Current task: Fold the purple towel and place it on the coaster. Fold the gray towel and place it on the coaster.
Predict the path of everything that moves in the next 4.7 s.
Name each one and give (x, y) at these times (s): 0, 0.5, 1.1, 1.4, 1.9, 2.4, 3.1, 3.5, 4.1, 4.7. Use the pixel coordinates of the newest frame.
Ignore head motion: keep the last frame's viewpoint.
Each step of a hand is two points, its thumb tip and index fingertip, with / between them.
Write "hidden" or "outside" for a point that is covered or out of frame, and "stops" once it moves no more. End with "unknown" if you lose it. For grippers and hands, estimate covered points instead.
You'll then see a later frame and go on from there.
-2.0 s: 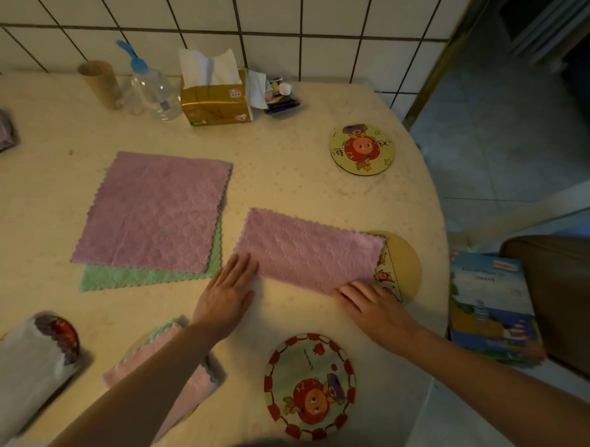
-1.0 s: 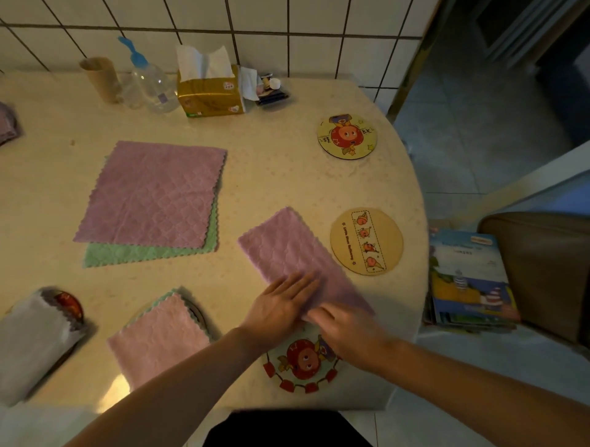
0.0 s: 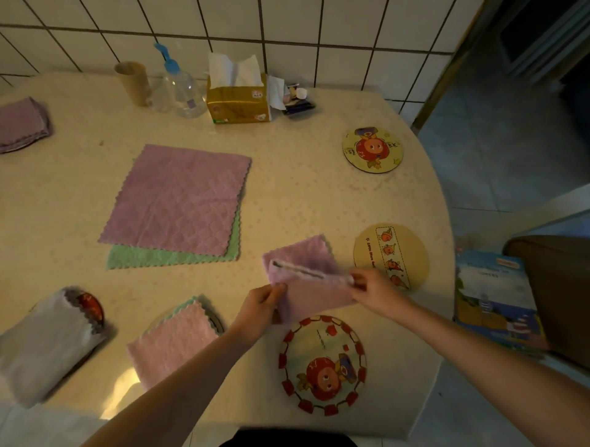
purple towel: (307, 280) (305, 276) (302, 276) (302, 276) (302, 274) (318, 327) (320, 360) stops
gray and purple two-sided towel: (180, 200) (180, 200) (180, 200) (180, 200) (180, 200) (180, 200) (180, 200) (180, 200) (177, 198) (176, 170)
left hand: (283, 285)/(287, 306) (273, 274)/(278, 287) (271, 270)/(263, 276) (275, 269)/(263, 241) (269, 255)/(269, 249) (285, 316)/(282, 305) (256, 330)/(267, 318) (185, 285)/(195, 272) (167, 256)/(180, 240) (118, 188)/(128, 174)
right hand: (342, 288)/(337, 287) (332, 262)/(334, 269) (323, 257)/(333, 265) (328, 259)/(340, 266) (323, 268)/(328, 273) (350, 319)/(354, 323) (357, 333)/(356, 319) (258, 281)/(258, 273) (224, 261)/(220, 253) (205, 177)/(197, 163)

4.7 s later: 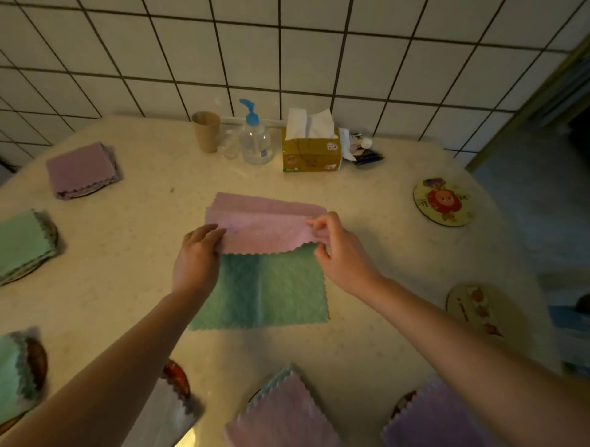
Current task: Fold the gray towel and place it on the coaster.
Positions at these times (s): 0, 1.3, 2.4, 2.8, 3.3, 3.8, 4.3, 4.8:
gray and purple two-sided towel: (265, 226) (431, 313) (417, 299) (421, 298) (416, 298) (428, 307) (438, 340) (424, 346)
left hand: (212, 246)/(220, 231) (375, 343)/(377, 342) (355, 293)/(344, 282) (424, 356)/(419, 328) (410, 357)/(400, 330) (419, 358)/(398, 330) (477, 397)/(457, 365) (446, 397)/(437, 365)
right hand: (318, 242)/(315, 229) (508, 317)/(511, 321) (478, 264)/(476, 257) (495, 340)/(460, 324) (503, 348)/(466, 320) (506, 352)/(490, 346) (514, 375)/(485, 361) (479, 340)/(449, 342)

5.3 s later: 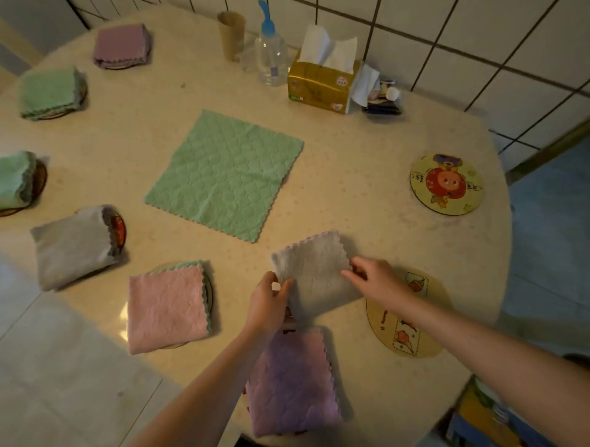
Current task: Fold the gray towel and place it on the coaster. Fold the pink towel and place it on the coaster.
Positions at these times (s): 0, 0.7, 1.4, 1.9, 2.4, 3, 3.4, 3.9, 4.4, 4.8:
gray and purple two-sided towel: (316, 275) (314, 273) (315, 273) (319, 266) (418, 309) (424, 317) (420, 315) stops
left hand: (291, 279)/(290, 286) (281, 271)/(267, 266) (287, 260)/(282, 245) (287, 261)/(276, 248) (380, 321)/(371, 308) (371, 336)/(368, 329) (358, 322)/(357, 311) (251, 244)/(257, 236) (182, 233)/(199, 217) (185, 224)/(199, 210)
right hand: (341, 272)/(353, 281) (339, 259)/(349, 266) (328, 281)/(352, 278) (346, 264)/(352, 257) (440, 279)/(444, 270) (443, 292)/(452, 280) (447, 299)/(455, 290) (393, 256)/(393, 240) (242, 239)/(251, 229) (265, 239)/(249, 227)

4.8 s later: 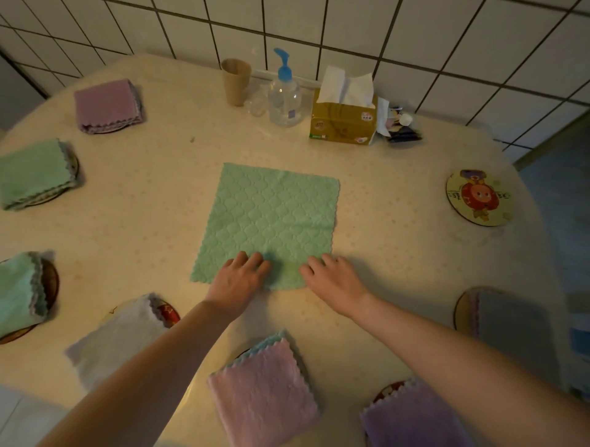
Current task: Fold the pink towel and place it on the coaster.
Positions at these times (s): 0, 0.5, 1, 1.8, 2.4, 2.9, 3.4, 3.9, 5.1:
pink and green two-sided towel: (269, 225) (321, 215) (392, 309) (367, 281) (363, 278) (369, 275) (367, 276) (367, 276) (375, 334)
left hand: (245, 294)/(257, 275) (287, 265)/(301, 241) (367, 392)/(392, 376) (311, 273)/(310, 287) (308, 257)/(304, 268) (389, 338)/(388, 302) (369, 344)/(351, 309) (362, 342)/(347, 312) (390, 378)/(388, 349)
right hand: (341, 292)/(323, 283) (418, 236)/(409, 231) (503, 354)/(491, 349) (433, 239)/(430, 244) (428, 240)/(427, 240) (432, 315)/(399, 299) (441, 333)/(404, 297) (433, 313)/(409, 292) (435, 328)/(404, 327)

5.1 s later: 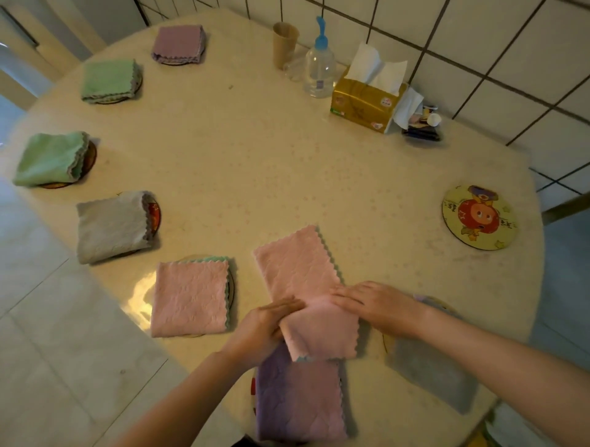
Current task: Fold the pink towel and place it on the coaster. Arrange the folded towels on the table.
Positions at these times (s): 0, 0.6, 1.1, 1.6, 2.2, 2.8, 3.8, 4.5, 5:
gray and purple two-sided towel: (433, 361) (433, 361) (433, 361) (433, 361) (433, 361) (433, 361) (433, 361) (448, 349) (443, 342)
pink and green two-sided towel: (309, 295) (296, 268) (293, 265) (299, 265) (329, 263) (496, 250) (485, 226) (492, 215) (489, 210)
left hand: (292, 324)/(306, 304) (274, 276)/(277, 289) (276, 278)/(280, 262) (279, 266)/(271, 244) (307, 268)/(303, 262) (462, 251)/(455, 252) (423, 274)/(419, 267) (449, 330)/(433, 326) (444, 323)/(435, 313)
right hand: (359, 308)/(333, 296) (323, 257)/(328, 263) (321, 251)/(330, 252) (324, 271)/(340, 266) (361, 262)/(366, 258) (527, 239)/(529, 234) (519, 211)/(524, 206) (506, 199)/(494, 200) (502, 221)/(497, 212)

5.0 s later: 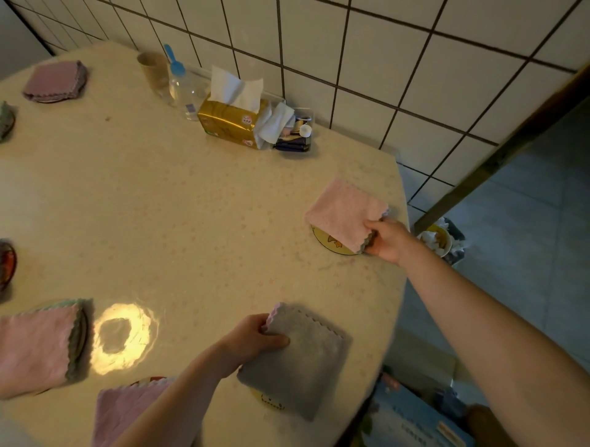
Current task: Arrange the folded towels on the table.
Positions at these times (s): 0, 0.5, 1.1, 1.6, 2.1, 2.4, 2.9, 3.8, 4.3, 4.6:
purple towel: (124, 408) (124, 408) (124, 408) (124, 408) (136, 440) (129, 445) (129, 436) (171, 433) (192, 432) (192, 432)
gray and purple two-sided towel: (293, 359) (286, 363) (299, 349) stops
pink towel with green edge: (39, 348) (39, 348) (39, 348) (39, 348) (40, 347) (39, 346) (35, 351) (20, 347) stops
left hand: (291, 339)/(292, 329) (278, 338)/(266, 335) (213, 349)/(209, 341) (53, 382)/(52, 374) outside (7, 361)/(10, 364) (4, 359)/(25, 345) outside outside outside
right hand: (361, 223)/(357, 215) (362, 220)/(374, 213) (330, 287)/(334, 266) (166, 412)/(188, 388) (155, 411)/(195, 412) (141, 430)/(165, 413) outside/(140, 436) outside/(190, 426) (20, 331)/(29, 316) outside

